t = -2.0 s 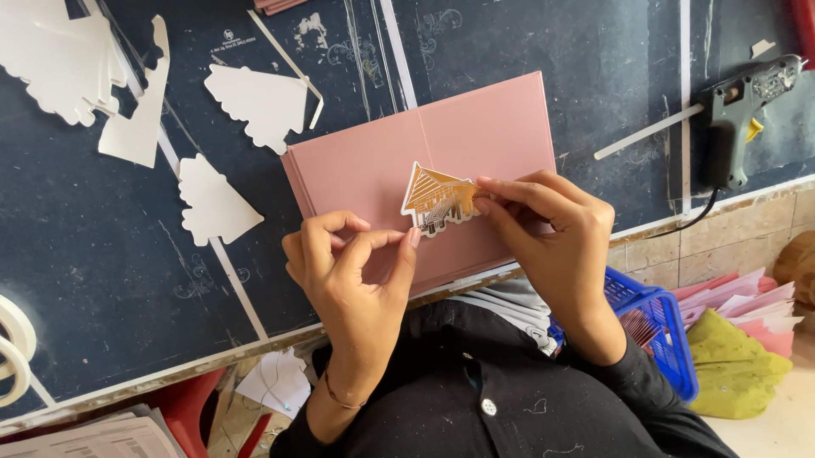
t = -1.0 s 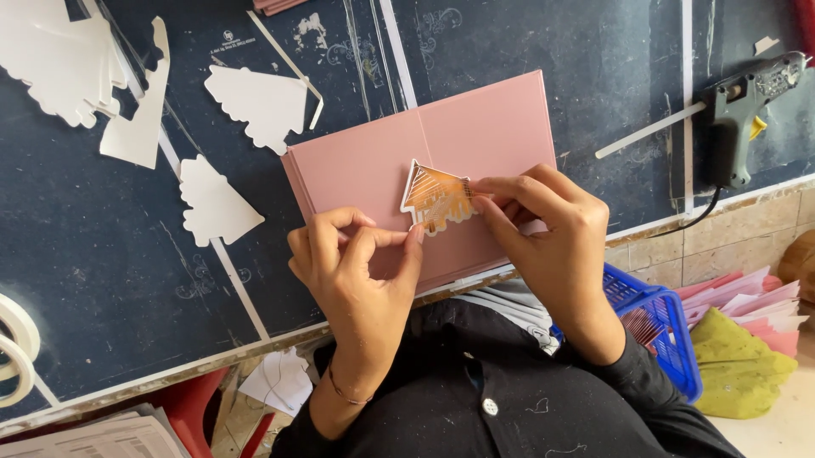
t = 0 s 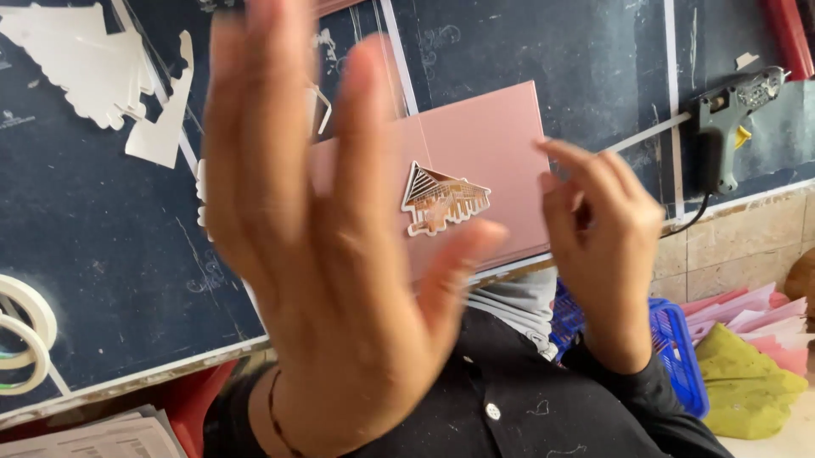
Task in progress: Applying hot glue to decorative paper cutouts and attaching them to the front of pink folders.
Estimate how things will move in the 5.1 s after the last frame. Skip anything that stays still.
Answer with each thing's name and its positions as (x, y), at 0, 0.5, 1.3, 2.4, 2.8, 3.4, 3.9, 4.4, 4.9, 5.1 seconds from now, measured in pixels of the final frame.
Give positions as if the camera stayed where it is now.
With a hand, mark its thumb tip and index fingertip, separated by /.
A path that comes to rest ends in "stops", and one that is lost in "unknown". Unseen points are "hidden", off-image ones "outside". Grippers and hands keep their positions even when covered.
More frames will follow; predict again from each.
gold and white house cutout: hidden hidden hidden hidden hidden hidden (85, 68) (152, 113) (353, 233) (390, 210)
black hot glue gun: (726, 120) (726, 120) (726, 120) (726, 120) (726, 120) (726, 120) (726, 120) (715, 119) (779, 128) (801, 168)
pink folder: hidden outside hidden hidden outside (441, 215) stops
left hand: (492, 181)/(419, 84) (582, 193)/(546, 34) unknown
right hand: (551, 171)/(539, 145) (625, 166)/(618, 148) (675, 153)/(680, 132) (645, 180)/(646, 155) outside/(635, 430) outside (726, 167)/(759, 144) (694, 148)/(741, 132) (746, 164)/(753, 136) (811, 205)/(759, 161)

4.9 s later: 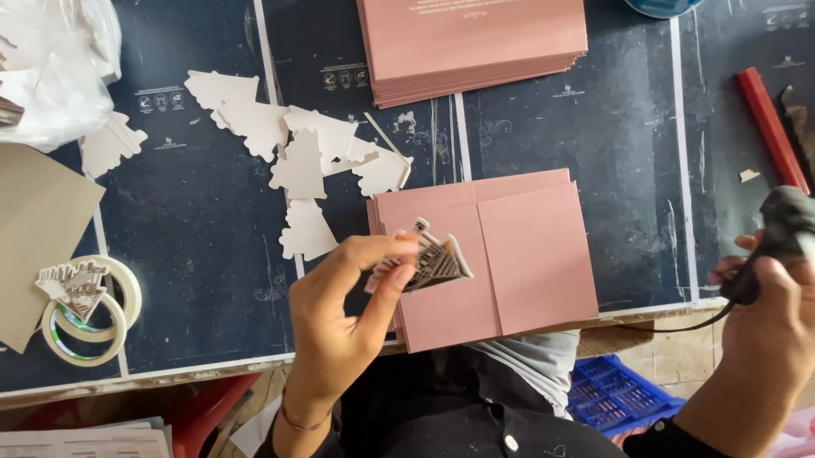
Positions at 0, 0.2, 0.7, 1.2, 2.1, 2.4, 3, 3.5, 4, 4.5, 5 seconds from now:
gold and white house cutout: (427, 261) (457, 248) (526, 266) (557, 249) (508, 244) (510, 245) (498, 229) (504, 235) (502, 233) (490, 221) (468, 199)
black hot glue gun: (783, 235) (794, 265) (648, 263) (630, 252) (602, 294) (602, 290) (584, 306) (614, 300) (607, 288) (593, 305) (740, 225)
left hand: (407, 270)/(404, 246) (443, 261)/(420, 233) (530, 285)/(495, 273) (561, 305)/(547, 260) (486, 267)/(485, 269) (489, 269)/(484, 268) (466, 257)/(464, 255) (475, 261)/(472, 266) (472, 263)/(470, 264) (458, 250)/(455, 246) (435, 230)/(441, 216)
right hand: (757, 263)/(762, 241) (807, 299)/(761, 257) (563, 297)/(592, 268) (576, 276)/(569, 262) (568, 292)/(575, 304) (570, 293)/(583, 303) (553, 308)/(578, 319) (579, 304)/(604, 317) (572, 293)/(606, 312) (563, 309)/(593, 325) (695, 236)/(728, 240)

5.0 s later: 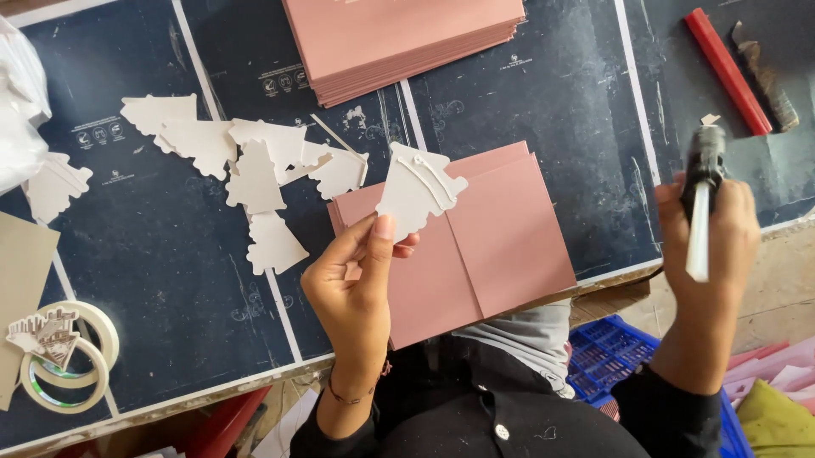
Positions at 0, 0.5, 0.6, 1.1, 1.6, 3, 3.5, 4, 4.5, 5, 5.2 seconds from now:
gold and white house cutout: (416, 188) (445, 192) (442, 195) (454, 212) (469, 249) (460, 257) (459, 257) stops
left hand: (386, 225)/(394, 209) (416, 235)/(419, 222) (432, 237)/(425, 232) (441, 257)/(435, 248) (451, 277)/(438, 280) (445, 278)/(432, 290) (446, 277)/(432, 293) (445, 278)/(432, 297) (477, 276)/(416, 211) (544, 230)/(502, 129) (544, 248)/(526, 155)
right hand: (663, 189)/(696, 189) (616, 202)/(637, 179) (509, 245)/(528, 214) (494, 227)/(500, 223) (503, 248)/(509, 235) (490, 251)/(503, 255) (491, 250)/(505, 254) (491, 250)/(506, 255) (518, 237)/(543, 213) (617, 209)/(624, 213) (592, 224)/(597, 216)

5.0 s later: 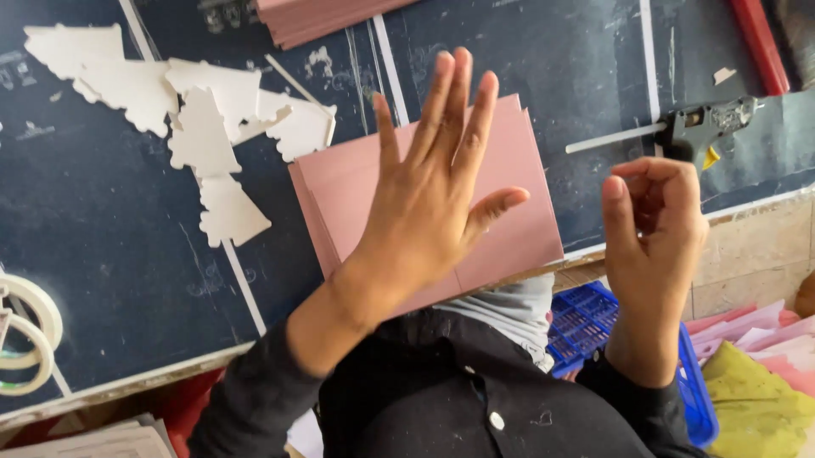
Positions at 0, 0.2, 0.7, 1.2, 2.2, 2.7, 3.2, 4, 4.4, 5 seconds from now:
gold and white house cutout: (202, 134) (202, 134) (202, 134) (202, 134) (202, 134) (202, 134) (202, 134) (216, 104) (150, 166) (194, 179)
black hot glue gun: (700, 129) (700, 129) (700, 129) (700, 129) (700, 129) (700, 129) (699, 138) hidden hidden (585, 227)
pink folder: (439, 214) (439, 214) (427, 216) (421, 210) (423, 217) (423, 217) (423, 217) hidden hidden hidden
pink folder: outside outside outside outside outside (349, 7) (385, 61) (415, 236) stops
left hand: (533, 199)/(490, 79) (532, 219)/(517, 112) (468, 139)/(439, 70) (427, 306)/(419, 205) unknown
right hand: (615, 177)/(621, 181) (585, 192)/(591, 183) (516, 219)/(531, 201) (509, 228)/(528, 199) (587, 193)/(612, 153) (688, 179)/(723, 151) (663, 179)/(718, 151) unknown

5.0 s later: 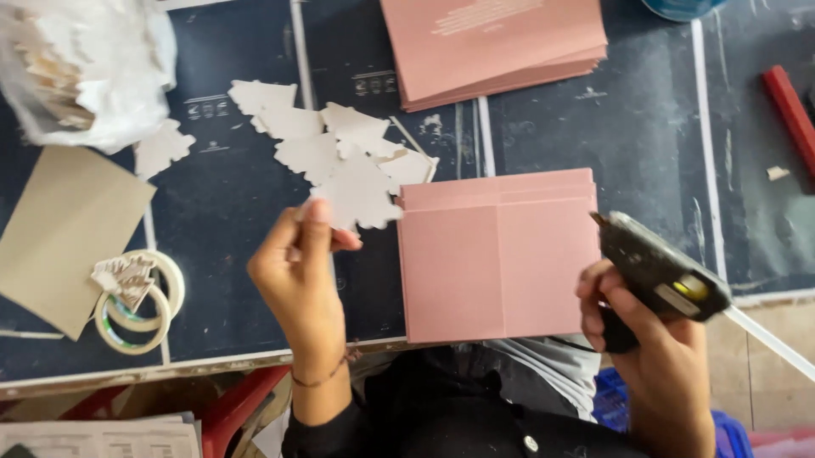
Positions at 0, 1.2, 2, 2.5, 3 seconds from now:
gold and white house cutout: (357, 193) (519, 240) (510, 217) (519, 230) (505, 222)
black hot glue gun: (660, 274) (613, 273) (587, 300) (622, 274) (593, 299)
left hand: (321, 206)/(343, 224) (498, 257)/(486, 254) (481, 240)/(473, 241) (490, 251)/(478, 249) (474, 244)/(463, 242)
right hand: (613, 296)/(605, 293) (580, 281)/(587, 295) (560, 310)/(586, 319) (587, 281)/(604, 294) (567, 306)/(592, 316)

